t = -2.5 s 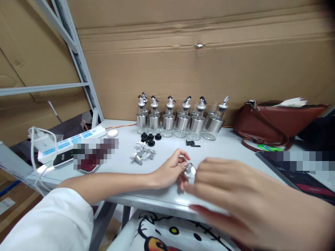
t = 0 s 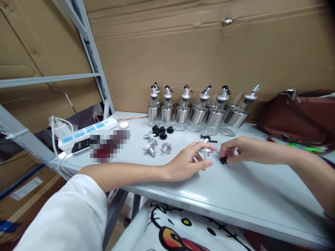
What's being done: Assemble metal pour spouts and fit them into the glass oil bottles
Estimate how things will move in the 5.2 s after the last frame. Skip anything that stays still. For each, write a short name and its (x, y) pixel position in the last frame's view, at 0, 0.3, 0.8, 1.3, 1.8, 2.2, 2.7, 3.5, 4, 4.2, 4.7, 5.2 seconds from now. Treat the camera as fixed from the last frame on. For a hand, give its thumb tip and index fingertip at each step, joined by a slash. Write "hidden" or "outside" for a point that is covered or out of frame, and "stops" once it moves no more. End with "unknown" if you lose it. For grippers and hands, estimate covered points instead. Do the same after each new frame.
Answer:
metal pour spout: (206, 150) (206, 150) (206, 153) (204, 150) (202, 150) (202, 150) (215, 160) (226, 152) (209, 146) (207, 147) (206, 147) (214, 135)
small black spout cap: (223, 160) (222, 160) (217, 159) (213, 152) (208, 141) (209, 144) (225, 162) hidden hidden hidden hidden hidden
black rubber stopper: hidden hidden hidden hidden hidden hidden hidden hidden (157, 132) (157, 132) (157, 130) (192, 133)
left hand: (215, 163)/(218, 152) (215, 164)/(219, 153) (214, 164)/(219, 154) (209, 162)/(214, 153) (203, 163)/(211, 155) (200, 163)/(207, 157) (203, 174)/(212, 175) (191, 137)/(192, 131) (157, 124)/(154, 126) (154, 123)/(153, 125) (159, 129)/(153, 130) (186, 138)/(189, 133)
right hand: (225, 159)/(225, 161) (222, 156)/(223, 160) (217, 158)/(217, 159) (213, 153)/(214, 155) (209, 144)/(208, 143) (207, 147)/(212, 147) (231, 169)/(211, 159) (239, 133)/(218, 147) (221, 139)/(212, 143) (219, 142)/(209, 142) (220, 145)/(210, 143) (223, 134)/(221, 132)

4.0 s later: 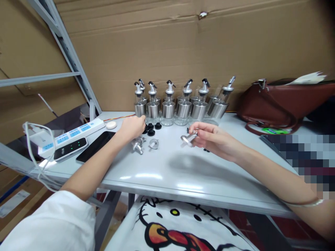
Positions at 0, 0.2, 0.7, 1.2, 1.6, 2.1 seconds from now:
metal pour spout: (188, 139) (187, 139) (185, 140) (193, 128) (190, 136) (191, 138)
black rubber stopper: (145, 130) (145, 130) (145, 127) (173, 127) (180, 137) (184, 138)
left hand: (143, 122)/(142, 123) (141, 121)/(141, 123) (146, 126)/(141, 128) (169, 132)/(171, 128) (174, 141)/(177, 139) (178, 144)/(180, 142)
right hand: (197, 131)/(192, 135) (195, 133)/(189, 135) (196, 136)/(190, 136) (200, 125)/(199, 124) (197, 137)/(198, 134) (197, 139)/(201, 137)

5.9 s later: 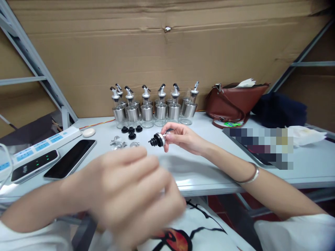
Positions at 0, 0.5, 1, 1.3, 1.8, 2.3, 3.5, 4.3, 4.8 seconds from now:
metal pour spout: (162, 138) (164, 135) (161, 136) (160, 136) (161, 134) (161, 136) (162, 143) (160, 137) (156, 144)
black rubber stopper: (156, 141) (162, 140) (161, 140) (159, 140) (160, 139) (160, 140) (162, 147) (159, 141) (154, 148)
left hand: (172, 202)/(171, 195) (163, 146)/(161, 142) (166, 144)/(163, 142) (164, 141)/(161, 145) (160, 141)/(157, 143) (162, 143)/(157, 145) (161, 154)/(155, 151) (162, 144)/(159, 138) (157, 152)/(153, 144)
right hand: (165, 138)/(163, 136) (165, 132)/(164, 133) (162, 133)/(155, 135) (160, 140)/(158, 137) (159, 141)/(158, 135) (162, 145)/(157, 138) (168, 151)/(164, 147) (163, 145)/(161, 134) (176, 123)/(176, 126)

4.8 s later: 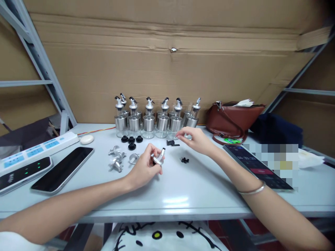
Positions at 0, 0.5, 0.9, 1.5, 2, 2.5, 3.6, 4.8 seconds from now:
black spout lever: (176, 145) (176, 145) (174, 147) (162, 148) (161, 149) (161, 150) (161, 150) (164, 154)
left hand: (159, 167)/(155, 157) (165, 165)/(164, 159) (166, 161)/(165, 158) (165, 157)/(155, 148) (164, 156)/(158, 145) (164, 156)/(161, 150) (164, 153)/(159, 148) (167, 157)/(159, 149)
right hand: (179, 136)/(177, 139) (180, 143)/(178, 145) (178, 146)/(177, 148) (163, 153)/(171, 151) (161, 158)/(170, 155) (162, 158)/(167, 155) (163, 154)/(169, 158) (164, 163)/(161, 152)

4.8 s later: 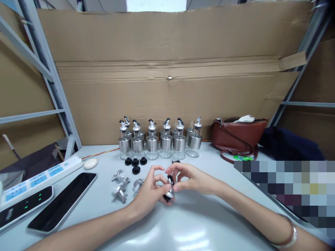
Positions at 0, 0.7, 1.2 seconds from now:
black rubber stopper: (167, 197) (165, 191) (164, 187)
black spout lever: (171, 180) (176, 184) (174, 181)
left hand: (175, 184)/(166, 173) (175, 185)/(167, 177) (175, 189)/(170, 183)
right hand: (172, 192)/(168, 177) (171, 197)/(173, 184) (175, 189)/(173, 181)

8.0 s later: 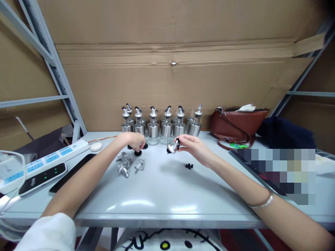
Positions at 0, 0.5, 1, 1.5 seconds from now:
glass oil bottle with steel sleeve: (144, 125) (144, 125) (143, 124) (144, 103)
left hand: (137, 150)/(141, 150) (132, 107)/(133, 104) (144, 113)/(144, 109) (145, 93)/(140, 78)
right hand: (178, 137)/(175, 143) (178, 137)/(176, 143) (179, 136)/(177, 142) (183, 132)/(179, 138)

